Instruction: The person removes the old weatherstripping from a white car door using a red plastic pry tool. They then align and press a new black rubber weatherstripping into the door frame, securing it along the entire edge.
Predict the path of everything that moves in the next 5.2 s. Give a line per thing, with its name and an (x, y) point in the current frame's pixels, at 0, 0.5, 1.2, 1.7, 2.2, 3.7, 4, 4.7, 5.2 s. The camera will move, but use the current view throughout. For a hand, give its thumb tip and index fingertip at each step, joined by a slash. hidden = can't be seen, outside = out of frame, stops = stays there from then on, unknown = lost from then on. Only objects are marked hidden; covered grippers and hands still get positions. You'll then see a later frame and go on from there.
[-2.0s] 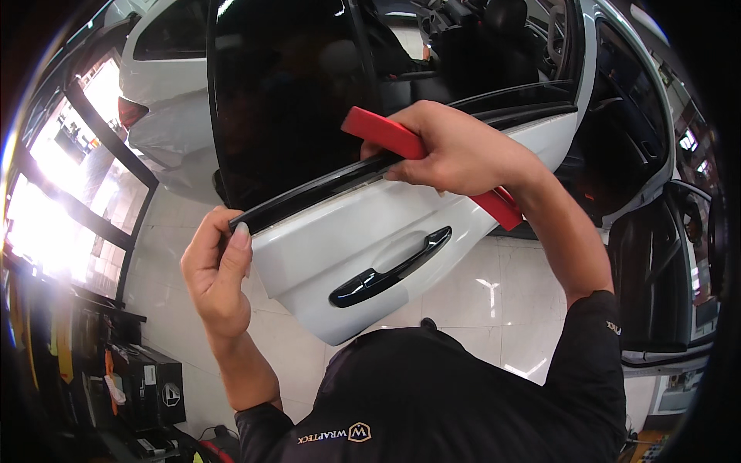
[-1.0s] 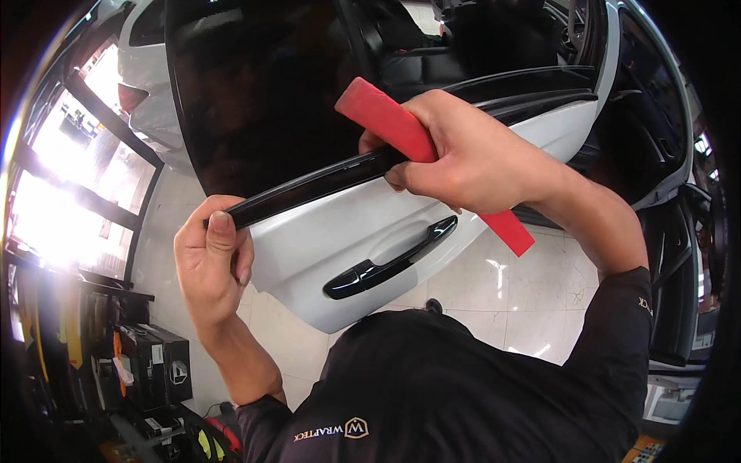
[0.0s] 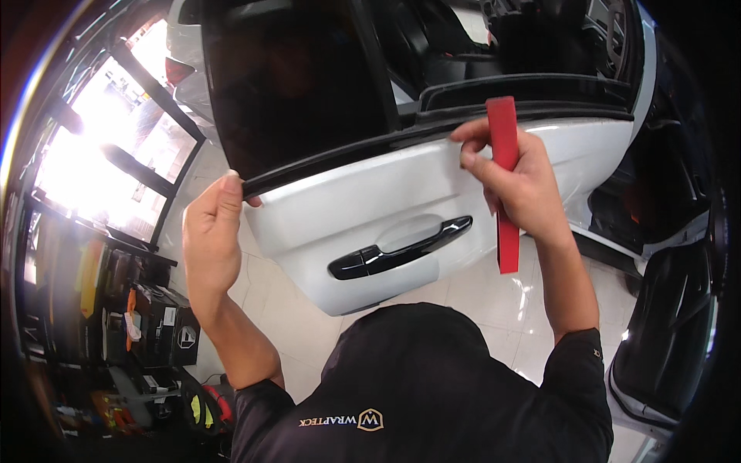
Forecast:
red plastic pry tool: (506, 181) (493, 222) (416, 340) (457, 400) outside hidden hidden hidden hidden
black window weatherstrip: (423, 133) (416, 123) (430, 116) (447, 107) (585, 54) (433, 120) (428, 121) (424, 127) (449, 133)
left hand: (234, 168)/(249, 193) (252, 165)/(234, 195) (222, 168)/(247, 151) (247, 128)/(254, 112) (325, 90)/(326, 64) (240, 156)/(271, 158) (233, 159)/(262, 156) (251, 165)/(243, 190) (248, 170)/(245, 191)
right hand: (472, 156)/(461, 145) (459, 199)/(450, 188) (403, 347)/(403, 340) (441, 407)/(448, 404) outside (428, 188)/(439, 151) (527, 205)/(532, 184) (407, 182)/(405, 157) (421, 131)/(414, 138)

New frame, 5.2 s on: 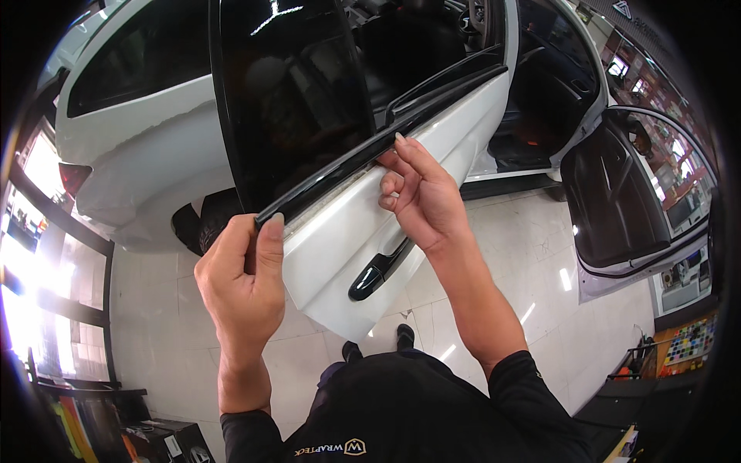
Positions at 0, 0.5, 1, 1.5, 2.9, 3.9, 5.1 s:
black window weatherstrip: (382, 141) (373, 141) (367, 151) (482, 181) (429, 169) (373, 168) (358, 139)
left hand: (276, 216)/(266, 247) (258, 209)/(269, 246) (259, 227)/(261, 243) (324, 278)/(317, 244) (302, 254)/(287, 219) (268, 226)/(271, 225) (244, 207)/(263, 217)
right hand: (403, 138)/(396, 146) (390, 147)/(379, 154) (379, 154)/(368, 168) (423, 175)/(399, 159) (424, 145)/(391, 151) (416, 145)/(374, 156) (405, 155)/(413, 121)

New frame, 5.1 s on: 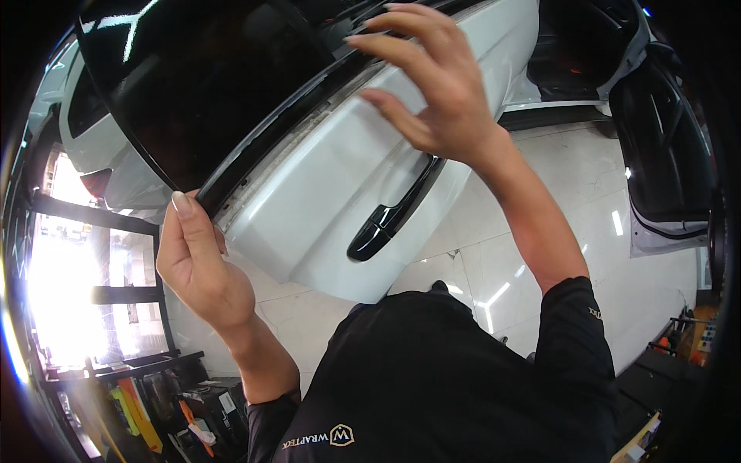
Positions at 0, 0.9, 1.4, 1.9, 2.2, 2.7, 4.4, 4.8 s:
black window weatherstrip: (338, 76) (357, 59) (353, 86) (358, 94) (345, 68) (343, 74) (252, 117) (270, 95)
left hand: (180, 196)/(214, 196) (195, 194)/(213, 190) (213, 218)/(259, 206) (229, 226)/(268, 220) (208, 196)/(237, 191) (205, 196)/(209, 191) (229, 190)/(231, 177) (230, 190)/(226, 173)
right hand: (378, 83)/(367, 38) (345, 73)/(349, 49) (357, 68)/(350, 61) (364, 74)/(356, 64) (360, 76)/(347, 42) (383, 108)/(416, 59) (262, 214)/(254, 204) (268, 216)/(258, 208)

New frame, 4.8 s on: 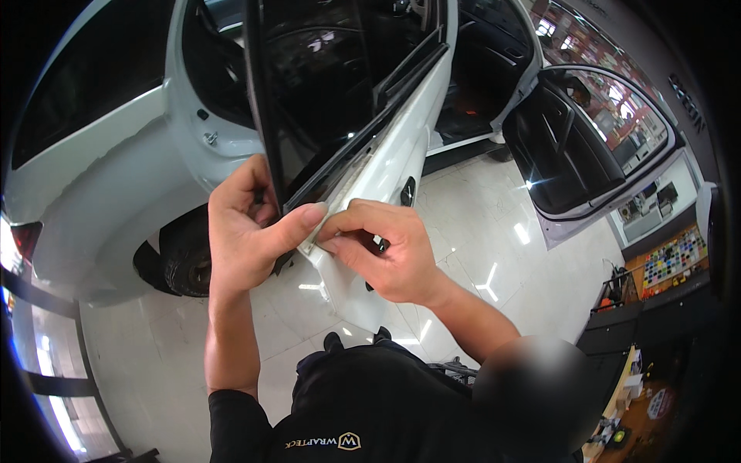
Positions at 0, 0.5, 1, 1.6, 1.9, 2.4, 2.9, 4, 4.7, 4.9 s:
black window weatherstrip: (373, 127) (356, 128) (376, 189) (432, 199) (448, 203) (433, 244) hidden (373, 129) (395, 124) (399, 123)
left hand: (319, 209)/(281, 201) (261, 221)/(273, 219) (333, 271)/(326, 246) (349, 287)/(346, 236) (338, 270)/(336, 239) (331, 260)/(323, 249) (334, 272)/(328, 251) (304, 250)/(293, 243) (284, 251)/(271, 241) (283, 248)/(275, 242)
right hand: (336, 242)/(328, 234) (312, 199)/(333, 142) (348, 199)/(385, 146) (388, 210)/(436, 150) (398, 210)/(445, 157) (381, 218)/(434, 169) (363, 209)/(413, 170) (317, 215)/(336, 170) stops

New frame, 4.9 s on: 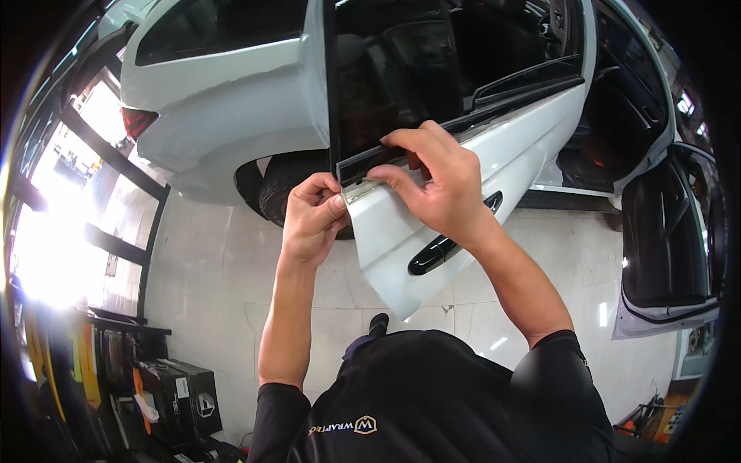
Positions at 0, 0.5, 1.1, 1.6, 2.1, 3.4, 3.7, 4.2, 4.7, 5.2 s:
black window weatherstrip: (465, 120) (454, 126) (443, 123) (437, 128) (439, 130) (455, 127) (459, 129) (473, 115) (469, 114) (458, 116)
left hand: (340, 195)/(338, 189) (356, 191)/(358, 183) (355, 196)/(359, 188) (356, 201)/(354, 198) (362, 219)/(350, 201) (400, 284)/(385, 291) (336, 250)/(333, 256) (341, 173)/(316, 170) (328, 174)/(320, 175) (322, 174)/(306, 153)
right hand: (375, 173)/(392, 145) (379, 175)/(396, 148) (382, 175)/(403, 144) (386, 182)/(411, 163) (383, 181)/(408, 160) (372, 172)/(396, 157) (380, 176)/(398, 165) (463, 187)/(469, 157) (429, 194)/(442, 152) (503, 123)/(501, 118)

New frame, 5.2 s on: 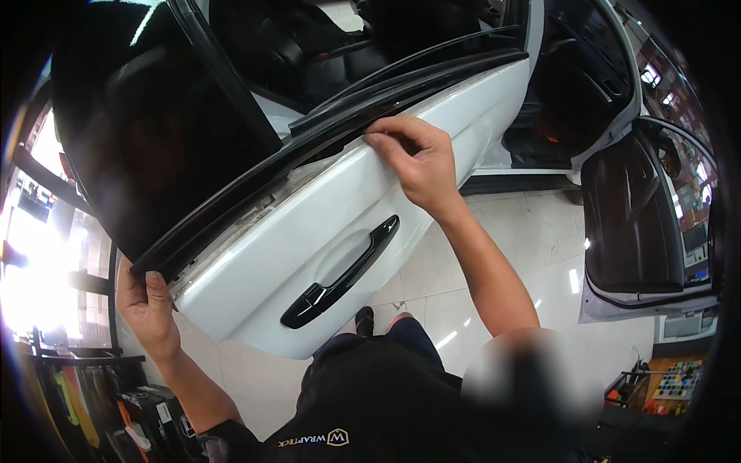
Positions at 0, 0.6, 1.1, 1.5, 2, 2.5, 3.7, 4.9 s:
black window weatherstrip: (313, 144) (312, 158) (309, 157) (305, 160) (304, 163) (303, 158) (299, 160) (304, 153)
left hand: (152, 271)/(146, 242) (148, 286)/(151, 277) (157, 278)/(158, 275) (157, 280)/(156, 275) (163, 278)/(161, 275) (160, 276)/(160, 274) (161, 273)/(163, 271) (161, 270)/(161, 269)
right hand: (375, 139)/(372, 134) (359, 153)/(355, 147) (367, 147)/(363, 143) (366, 147)/(361, 146) (370, 150)/(365, 145) (366, 145)/(364, 144) (366, 149)/(360, 147) (367, 142)/(361, 140)

